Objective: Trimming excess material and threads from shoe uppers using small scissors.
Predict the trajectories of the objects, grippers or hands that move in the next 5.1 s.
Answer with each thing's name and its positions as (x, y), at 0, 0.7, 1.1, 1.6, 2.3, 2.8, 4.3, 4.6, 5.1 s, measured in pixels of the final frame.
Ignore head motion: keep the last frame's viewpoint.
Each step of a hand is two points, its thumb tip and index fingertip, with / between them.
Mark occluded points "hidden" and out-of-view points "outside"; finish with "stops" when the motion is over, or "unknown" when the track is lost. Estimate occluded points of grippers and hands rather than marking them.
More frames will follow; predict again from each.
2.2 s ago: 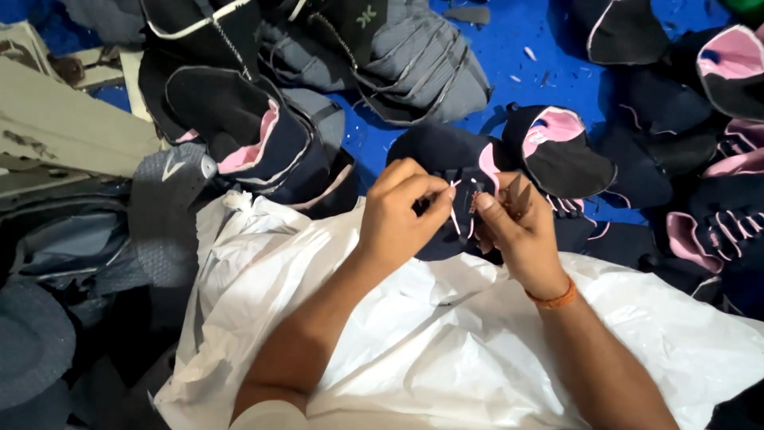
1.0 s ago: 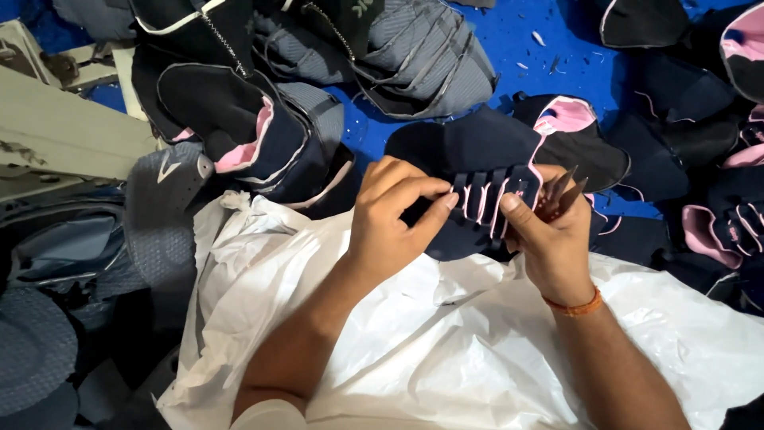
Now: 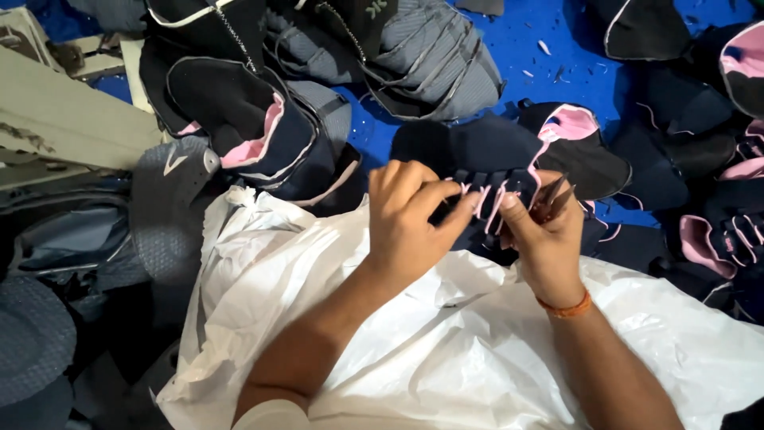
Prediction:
navy shoe upper with pink laces: (483, 183) (482, 173) (466, 179) (468, 184) (469, 179) (457, 168) (426, 259) (461, 198) (476, 183)
small metal thread snips: (553, 201) (552, 193) (528, 201) (528, 202) (517, 206) (506, 209) (476, 264) (522, 205) (559, 210)
left hand: (473, 198)/(456, 192) (473, 190)/(461, 190) (453, 173)/(447, 176) (456, 194)/(452, 193) (480, 204)/(473, 185) (453, 178)/(449, 187) (393, 124)/(388, 119) (436, 190)/(436, 184) (487, 238)/(481, 223)
right hand: (508, 196)/(520, 186) (506, 188)/(518, 181) (492, 196)/(503, 189) (488, 198)/(498, 189) (493, 201)/(492, 192) (484, 202)/(483, 191) (450, 261)/(442, 241) (502, 201)/(497, 191) (530, 196)/(528, 186)

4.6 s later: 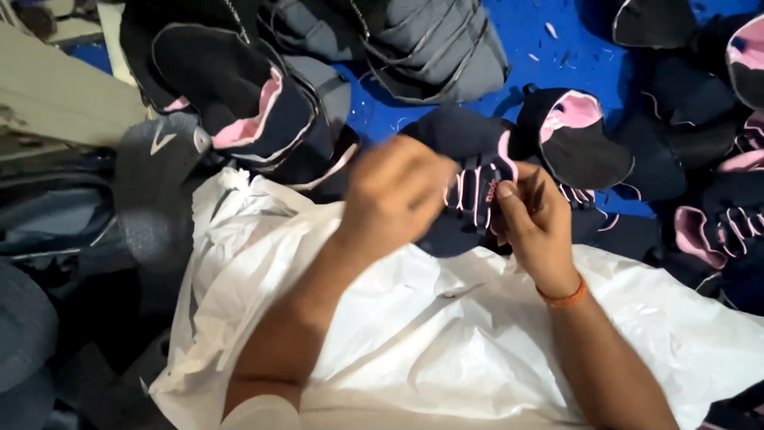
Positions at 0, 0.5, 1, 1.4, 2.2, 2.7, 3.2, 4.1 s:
navy shoe upper with pink laces: (463, 182) (481, 167) (496, 173) (489, 169) (478, 167) (478, 165) (473, 164) (463, 182)
small metal thread snips: (525, 191) (563, 197) (573, 193) (562, 197) (523, 206) (537, 197) (523, 206) (527, 196)
left hand: (441, 173)/(442, 167) (491, 224)/(486, 208) (484, 238)/(489, 224) (493, 217)/(496, 205) (476, 200)/(471, 196) (488, 195)/(486, 179) (475, 183)/(473, 170) (462, 188)/(470, 166)
right hand: (505, 186)/(499, 176) (535, 182)/(534, 171) (543, 181)/(538, 174) (531, 180)/(534, 171) (493, 196)/(501, 181) (509, 189)/(513, 175) (496, 191)/(503, 176) (496, 189)/(497, 176)

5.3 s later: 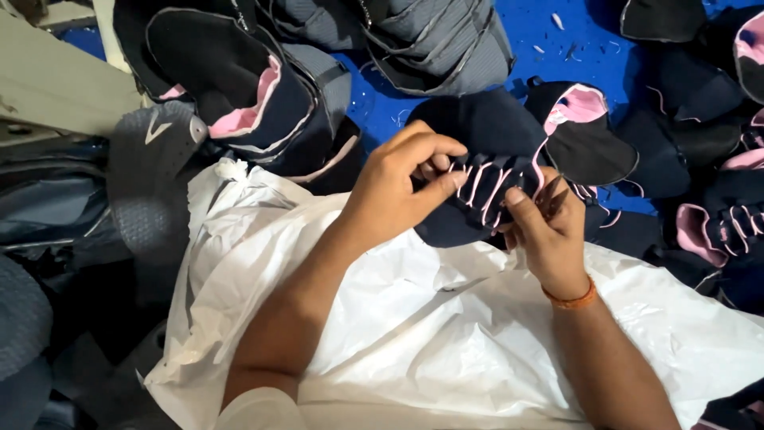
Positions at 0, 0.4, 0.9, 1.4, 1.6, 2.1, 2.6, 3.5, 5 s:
navy shoe upper with pink laces: (480, 173) (487, 171) (471, 178) (480, 175) (473, 176) (488, 174) (498, 172) (484, 166) (484, 163)
small metal thread snips: (549, 198) (539, 205) (524, 204) (548, 203) (542, 204) (550, 202) (555, 202) (537, 204) (532, 199)
left hand: (465, 177)/(463, 159) (467, 181)/(462, 173) (455, 161)/(450, 155) (455, 178)/(446, 174) (442, 152)/(436, 153) (459, 170)/(448, 160) (456, 178)/(452, 171) (475, 188)/(464, 183) (483, 196)/(481, 182)
right hand: (514, 192)/(513, 184) (486, 207)/(504, 193) (478, 211)/(488, 196) (496, 204)/(509, 184) (489, 208)/(502, 198) (498, 200)/(511, 183) (504, 198)/(516, 181) (491, 198)/(505, 184) (496, 192)/(503, 181)

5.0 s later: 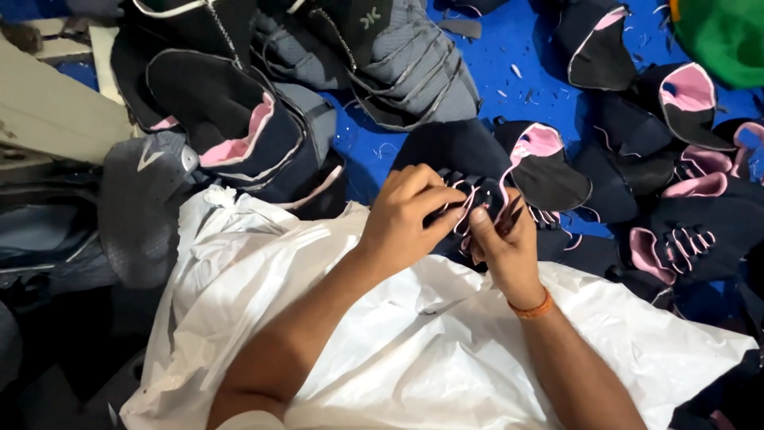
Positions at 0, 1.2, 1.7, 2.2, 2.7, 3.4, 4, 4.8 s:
navy shoe upper with pink laces: (463, 183) (452, 189) (448, 179) (453, 202) (450, 231) (476, 200) (477, 215) (474, 208)
small metal thread snips: (510, 215) (506, 202) (517, 212) (525, 213) (518, 213) (565, 207) (556, 227) (542, 227)
left hand: (463, 213)/(461, 200) (430, 164)/(425, 146) (431, 196)/(429, 190) (429, 213)/(431, 198) (443, 213)/(455, 190) (440, 205)/(431, 163) (458, 266)/(459, 228) (455, 256)/(460, 216)
right hand: (476, 210)/(482, 200) (493, 207)/(492, 209) (483, 208)/(495, 208) (488, 217)/(493, 209) (492, 229)/(479, 206) (524, 201)/(525, 181) (511, 221)/(520, 191) (491, 243)/(534, 185)

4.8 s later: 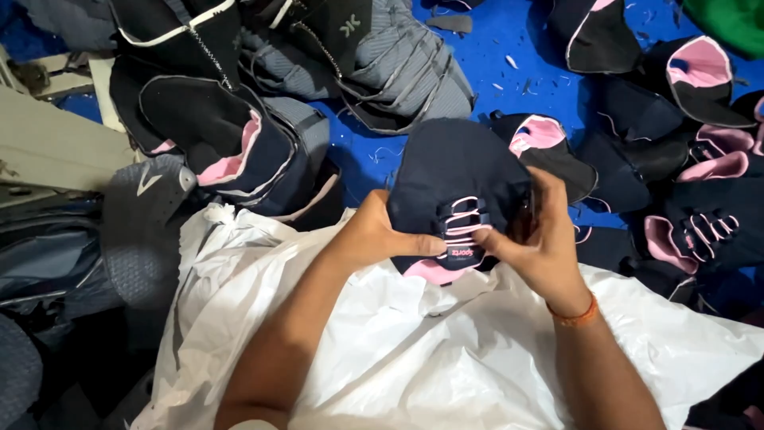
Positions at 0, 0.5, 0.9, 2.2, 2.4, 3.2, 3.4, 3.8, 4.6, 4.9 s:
navy shoe upper with pink laces: (458, 201) (461, 203) (460, 208) (445, 218) (444, 237) (459, 207) (457, 215) (450, 229) (447, 219) (443, 234)
small metal thread snips: (529, 213) (524, 214) (505, 207) (501, 230) (490, 228) (542, 207) (541, 218) (512, 211) (507, 205) (483, 214)
left hand: (441, 251)/(446, 210) (437, 255)/(443, 224) (443, 254)/(436, 234) (434, 251)/(433, 223) (433, 267)/(426, 239) (423, 241)/(432, 206) (423, 242)/(430, 198) (431, 243)/(445, 215) (424, 203)/(440, 193) (435, 208)/(444, 216)
right hand: (479, 234)/(517, 171) (476, 236)/(507, 176) (477, 223)/(510, 188) (466, 229)/(469, 213) (484, 233)/(479, 211) (511, 208)/(507, 184) (495, 221)/(492, 207) (481, 218)/(470, 192) (481, 205)/(467, 195) (463, 219)/(456, 198)

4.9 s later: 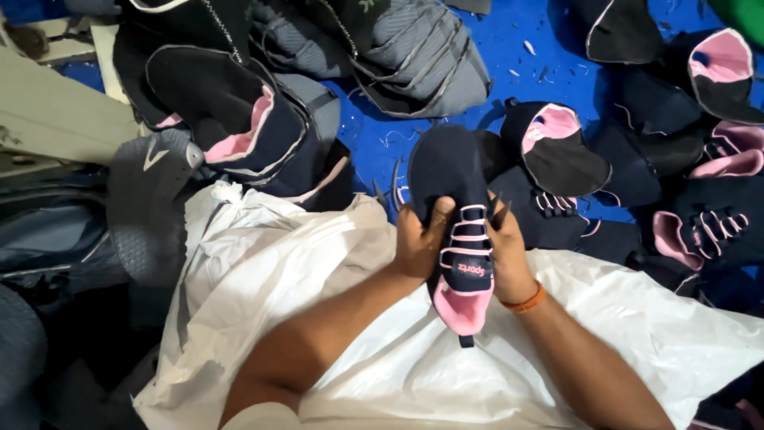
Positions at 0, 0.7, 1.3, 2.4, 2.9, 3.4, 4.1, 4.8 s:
navy shoe upper with pink laces: (456, 227) (474, 209) (471, 207) (497, 173) (516, 143) (487, 151) (504, 152) (500, 160)
small metal thread snips: (497, 209) (565, 199) (568, 209) (592, 197) (600, 196) (569, 187) (489, 208) (485, 215)
left hand: (451, 201)/(458, 209) (432, 172)/(433, 178) (429, 173)/(427, 180) (445, 183)/(432, 165) (457, 185)/(448, 132) (443, 187)/(439, 156) (457, 195)/(460, 170) (457, 201)/(457, 180)
right hand: (477, 213)/(469, 191) (534, 195)/(531, 189) (524, 209)/(524, 183) (563, 176)/(561, 174) (577, 174)/(574, 175) (548, 183)/(579, 167) (479, 230)/(508, 203) (479, 236)/(498, 212)

